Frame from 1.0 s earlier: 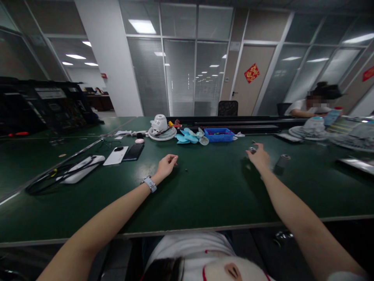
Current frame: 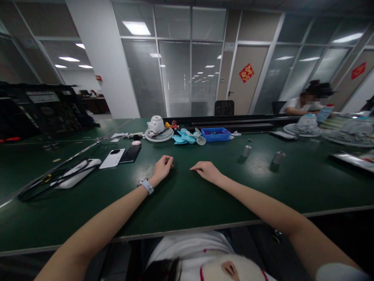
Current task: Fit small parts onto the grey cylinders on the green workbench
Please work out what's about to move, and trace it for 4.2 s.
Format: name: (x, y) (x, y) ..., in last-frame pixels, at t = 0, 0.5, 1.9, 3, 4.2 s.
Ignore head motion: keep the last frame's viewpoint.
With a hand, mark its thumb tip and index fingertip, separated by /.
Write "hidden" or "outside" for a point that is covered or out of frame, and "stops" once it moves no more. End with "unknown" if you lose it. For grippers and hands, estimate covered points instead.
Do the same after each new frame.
grey metal cylinder: (247, 151) (247, 151) (247, 151) (247, 151) (190, 166)
left hand: (173, 158)/(172, 160) (174, 158)/(173, 160) (174, 158)/(173, 161) (174, 160)/(174, 161) (188, 166)/(189, 161)
right hand: (197, 170)/(189, 171) (252, 144)/(247, 139) (249, 146)/(244, 145) (247, 147)/(245, 144) (187, 172)/(190, 155)

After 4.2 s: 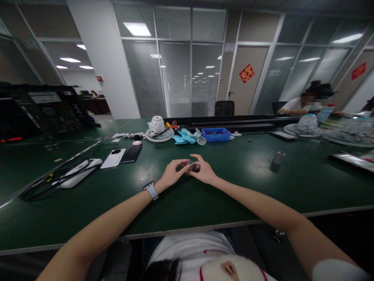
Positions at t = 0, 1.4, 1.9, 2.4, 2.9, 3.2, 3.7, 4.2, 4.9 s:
grey metal cylinder: (191, 166) (192, 166) (248, 151) (248, 151) (248, 151) (248, 151) (248, 151) (248, 151) (251, 149)
left hand: (189, 166)/(190, 161) (184, 169)/(182, 163) (182, 163)/(180, 161) (173, 156)/(172, 159) (173, 157)/(172, 159) stops
right hand: (187, 172)/(190, 155) (190, 170)/(194, 154) (244, 150)/(253, 145) (192, 171)/(186, 164) (187, 176)/(181, 172) (198, 166)/(191, 165) (250, 144)/(248, 141) (249, 145)/(248, 143) (244, 150)/(251, 145)

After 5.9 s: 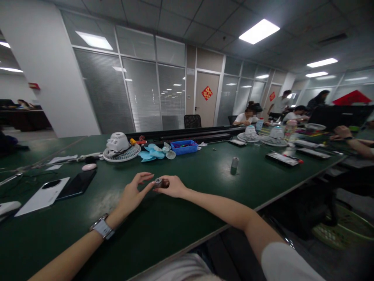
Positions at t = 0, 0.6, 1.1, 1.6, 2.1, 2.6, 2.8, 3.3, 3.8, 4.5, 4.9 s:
grey metal cylinder: (158, 183) (158, 185) (159, 185) (210, 158) (207, 161) (207, 161) (207, 161) (207, 161) hidden hidden (208, 158)
left hand: (154, 183)/(150, 175) (157, 177)/(151, 173) (152, 189)/(145, 182) (141, 177)/(139, 179) (133, 174)/(135, 179) (133, 174)/(135, 180) (134, 175)/(135, 180) (135, 175)/(136, 180) (136, 176)/(137, 181) stops
right hand: (154, 192)/(155, 182) (153, 195)/(156, 186) (156, 190)/(159, 181) (206, 158)/(212, 157) (180, 167)/(179, 160) (149, 197)/(140, 196) (156, 191)/(149, 191) (212, 153)/(209, 150) (210, 154)/(207, 152) (210, 154)/(209, 154) (208, 157)/(208, 154)

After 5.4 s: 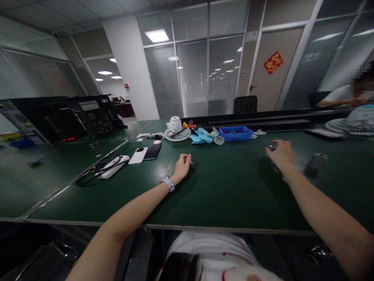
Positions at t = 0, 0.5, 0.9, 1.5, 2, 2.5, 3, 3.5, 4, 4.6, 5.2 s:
grey metal cylinder: (273, 147) (243, 156) (210, 166) (209, 168) (219, 158) (272, 150) (271, 153) stops
left hand: (190, 155)/(189, 158) (195, 158)/(193, 160) (207, 166)/(208, 161) (207, 159)/(208, 158) (202, 170)/(202, 168) (196, 158)/(198, 167) (189, 160)/(193, 166) (191, 161)/(190, 169) (193, 160)/(192, 169) stops

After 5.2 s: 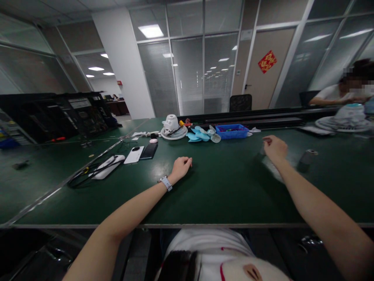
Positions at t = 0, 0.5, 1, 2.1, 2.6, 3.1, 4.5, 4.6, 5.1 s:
grey metal cylinder: (267, 150) (267, 150) (269, 146) (267, 145) (204, 164) (203, 166) (269, 149) stops
left hand: (191, 158)/(191, 167) (192, 159)/(191, 168) (192, 159)/(191, 168) (192, 159)/(192, 168) (199, 161)/(199, 157) (202, 159)/(203, 160) (188, 156)/(185, 154) stops
right hand: (266, 142)/(264, 139) (268, 142)/(267, 140) (261, 144)/(266, 143) (258, 145)/(267, 144) (200, 171)/(201, 163) (200, 173)/(200, 167) (240, 144)/(246, 136) (219, 156)/(217, 147) (208, 167)/(201, 167)

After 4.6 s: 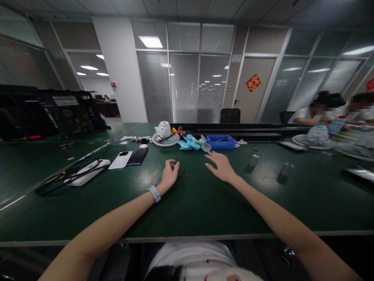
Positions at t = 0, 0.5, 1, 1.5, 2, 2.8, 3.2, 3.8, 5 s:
grey metal cylinder: (254, 160) (254, 160) (254, 160) (254, 160) (254, 160) (254, 160) (254, 160) (256, 158) (192, 175)
left hand: (178, 163)/(175, 162) (178, 163)/(175, 162) (180, 164)/(178, 164) (180, 164)/(178, 165) (180, 164)/(179, 165) (181, 165)/(179, 166) (181, 165)/(180, 166) (181, 165)/(180, 166) (192, 172)/(194, 172)
right hand: (209, 165)/(207, 156) (198, 175)/(191, 175) (258, 154)/(257, 152) (255, 153)/(253, 150) (256, 154)/(254, 150) (257, 155)/(254, 152) (256, 154)/(254, 152) (253, 155)/(255, 152) (190, 182)/(191, 164)

